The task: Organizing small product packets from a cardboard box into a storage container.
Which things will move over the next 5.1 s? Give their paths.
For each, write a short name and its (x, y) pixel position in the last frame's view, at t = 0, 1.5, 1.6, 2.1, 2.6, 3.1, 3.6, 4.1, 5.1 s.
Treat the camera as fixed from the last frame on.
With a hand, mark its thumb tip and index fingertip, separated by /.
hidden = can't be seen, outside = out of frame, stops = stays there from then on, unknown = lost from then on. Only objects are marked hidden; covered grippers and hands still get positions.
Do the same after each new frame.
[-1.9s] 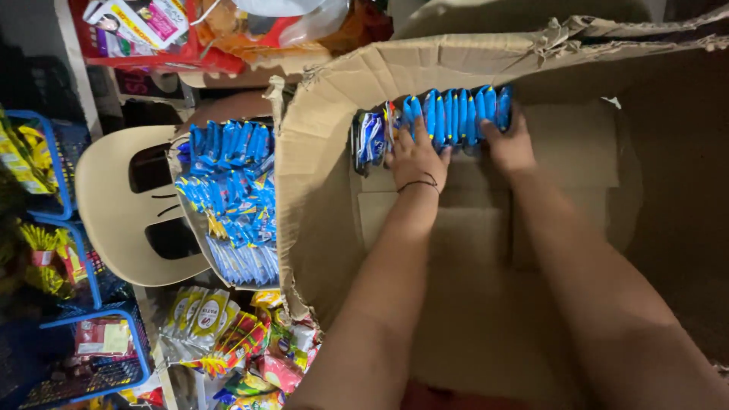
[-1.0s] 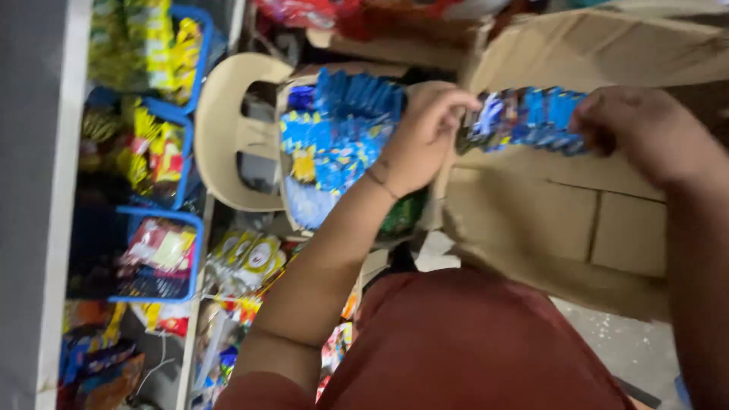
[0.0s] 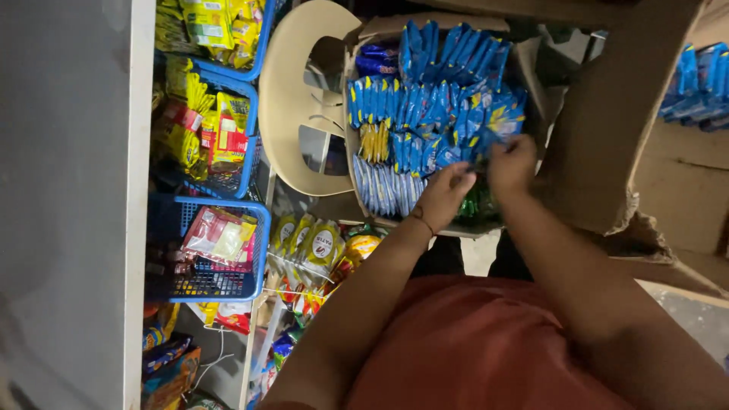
folded strip of blue milk sachets: (497, 131) (570, 162) (563, 175) (548, 157) (563, 146) (638, 139) outside outside outside
left hand: (473, 181)/(471, 171) (506, 161)/(537, 131) (512, 176)/(540, 138) (518, 200)/(472, 138) (473, 163)/(472, 127) (578, 131)/(612, 90) outside outside outside
right hand: (496, 147)/(502, 146) (607, 170)/(622, 141) (587, 181)/(621, 147) (576, 195)/(556, 154) (618, 189)/(583, 155) (674, 179)/(651, 130) outside outside outside

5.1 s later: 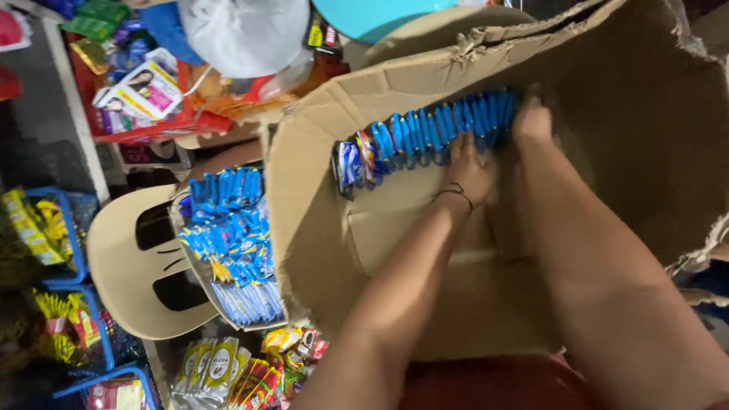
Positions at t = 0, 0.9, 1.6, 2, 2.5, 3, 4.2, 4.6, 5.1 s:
folded strip of blue milk sachets: (484, 118) (458, 113) stops
folded strip of blue milk sachets: hidden (285, 269) (286, 274) (281, 307) (219, 324) (228, 280) (492, 98) (522, 103) (507, 99)
left hand: (488, 157)/(464, 128) (278, 282)/(278, 272) (290, 284)/(301, 286) (273, 299)/(286, 290) (252, 316)/(243, 295) (230, 290)/(246, 276) (443, 156)/(419, 124) (450, 181)/(434, 163) (442, 202)/(431, 189)
right hand: (533, 86)/(530, 108) (283, 301)/(281, 298) (278, 308)/(286, 299) (266, 327)/(279, 317) (158, 387)/(163, 368) (165, 333)/(166, 312) (476, 116)/(514, 91) (511, 105)/(546, 97) (537, 83)/(534, 76)

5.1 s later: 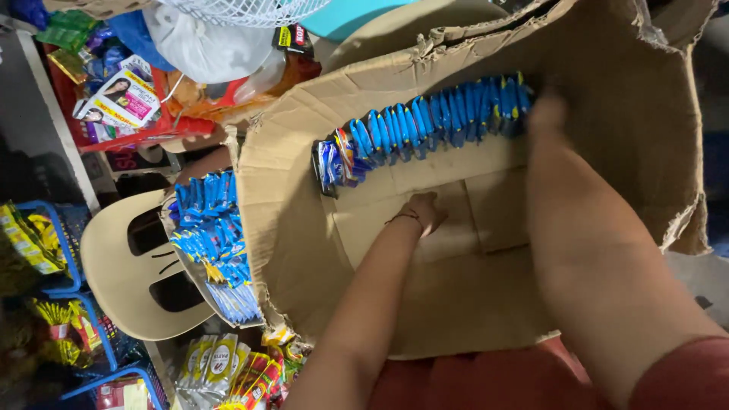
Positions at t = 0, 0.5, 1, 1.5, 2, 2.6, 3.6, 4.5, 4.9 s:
folded strip of blue milk sachets: (184, 320) (184, 320) (184, 320) (212, 270) (68, 403) outside outside outside outside
left hand: (447, 212)/(435, 197) (439, 198)/(441, 176) (235, 311)/(230, 293) (236, 330)/(234, 313) (192, 327)/(193, 313) (211, 320)/(206, 308) (184, 373)/(148, 334) (156, 352)/(165, 315) (203, 350)/(184, 333)
right hand: (541, 83)/(538, 75) (513, 39)/(494, 68) (230, 269)/(227, 266) (261, 245)/(263, 235) (166, 357)/(147, 330) (144, 364)/(158, 349) (152, 339)/(168, 309) (173, 366)/(191, 308) (109, 372)/(134, 338)

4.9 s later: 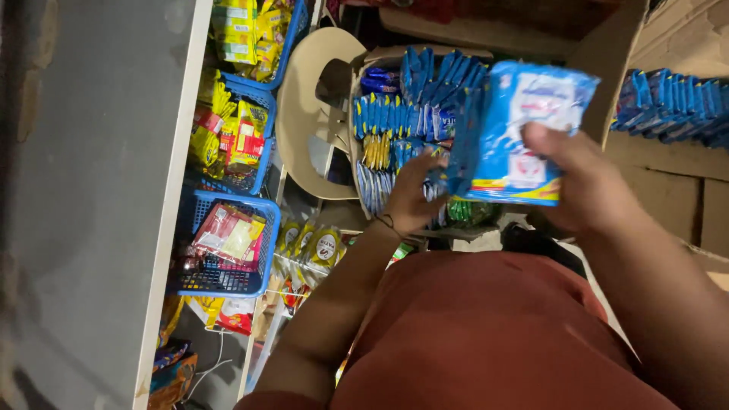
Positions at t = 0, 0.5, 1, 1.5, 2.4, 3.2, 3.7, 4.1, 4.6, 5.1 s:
folded strip of blue milk sachets: (524, 134) (493, 171) (514, 138) (518, 165) outside (615, 121) (617, 116) (626, 103) (635, 134) (635, 134)
long strip of blue milk sachets: (442, 73) (442, 73) (442, 73) (442, 73) (442, 73) (442, 73) (442, 73) (442, 73) (442, 73) (467, 70)
left hand: (447, 191)/(442, 163) (427, 152)/(448, 141) (454, 199)/(451, 143) (427, 139)/(455, 122) outside/(715, 65) (618, 124)/(593, 120) (630, 132)/(599, 102) (651, 120)/(619, 103) outside (472, 166)/(475, 157)
right hand: (536, 132)/(508, 122) (495, 168)/(493, 141) (559, 130)/(520, 121) (554, 159)/(519, 148) (719, 109)/(723, 100) (625, 119)/(634, 113) (626, 112)/(619, 119) (644, 98)/(637, 108) outside (484, 91)/(481, 94)

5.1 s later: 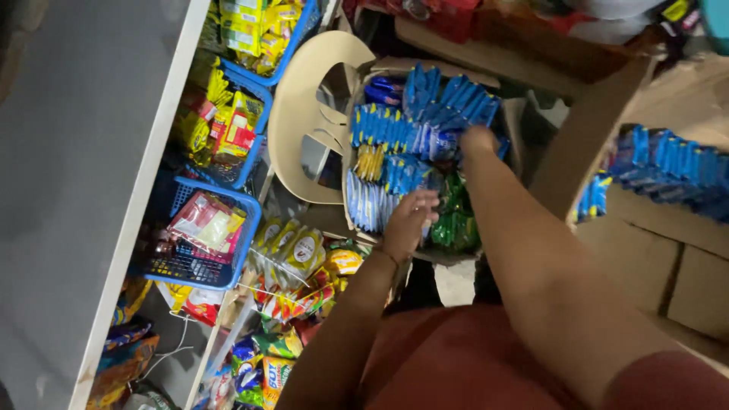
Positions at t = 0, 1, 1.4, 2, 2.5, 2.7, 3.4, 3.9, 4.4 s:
long strip of blue milk sachets: (453, 100) (462, 171) (484, 215) (583, 216) (499, 210) (491, 206) (568, 218) (519, 194) (558, 191)
left hand: (429, 204)/(433, 195) (453, 213)/(456, 212) (450, 221)/(461, 208) (482, 208)/(485, 188) (465, 222)/(476, 188) (481, 239)/(467, 185) (427, 227)/(429, 186) (436, 186)/(450, 181) (444, 236)/(443, 190)
right hand: (459, 127)/(457, 129) (445, 268)/(441, 246) (497, 230)/(492, 225) (622, 276)/(630, 235) (503, 240)/(534, 207) (486, 240)/(547, 203) (564, 272)/(548, 219) (532, 226)/(517, 212) (598, 244)/(567, 245)

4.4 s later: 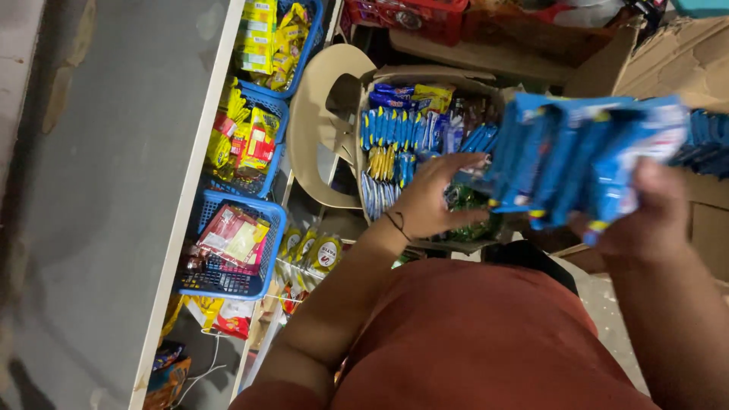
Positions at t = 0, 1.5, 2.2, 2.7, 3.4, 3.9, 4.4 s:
long strip of blue milk sachets: (581, 159) (566, 179) (594, 159) outside (642, 178) (640, 178) (702, 161)
left hand: (482, 199)/(475, 156) (444, 193)/(448, 177) (539, 169)/(512, 124) outside (648, 197)/(622, 150) (680, 193)/(656, 165) (619, 123)/(626, 108)
right hand: (643, 178)/(609, 189) (619, 162)/(587, 207) (680, 167)/outside outside (663, 173)/(687, 188) (669, 183)/(669, 172) outside

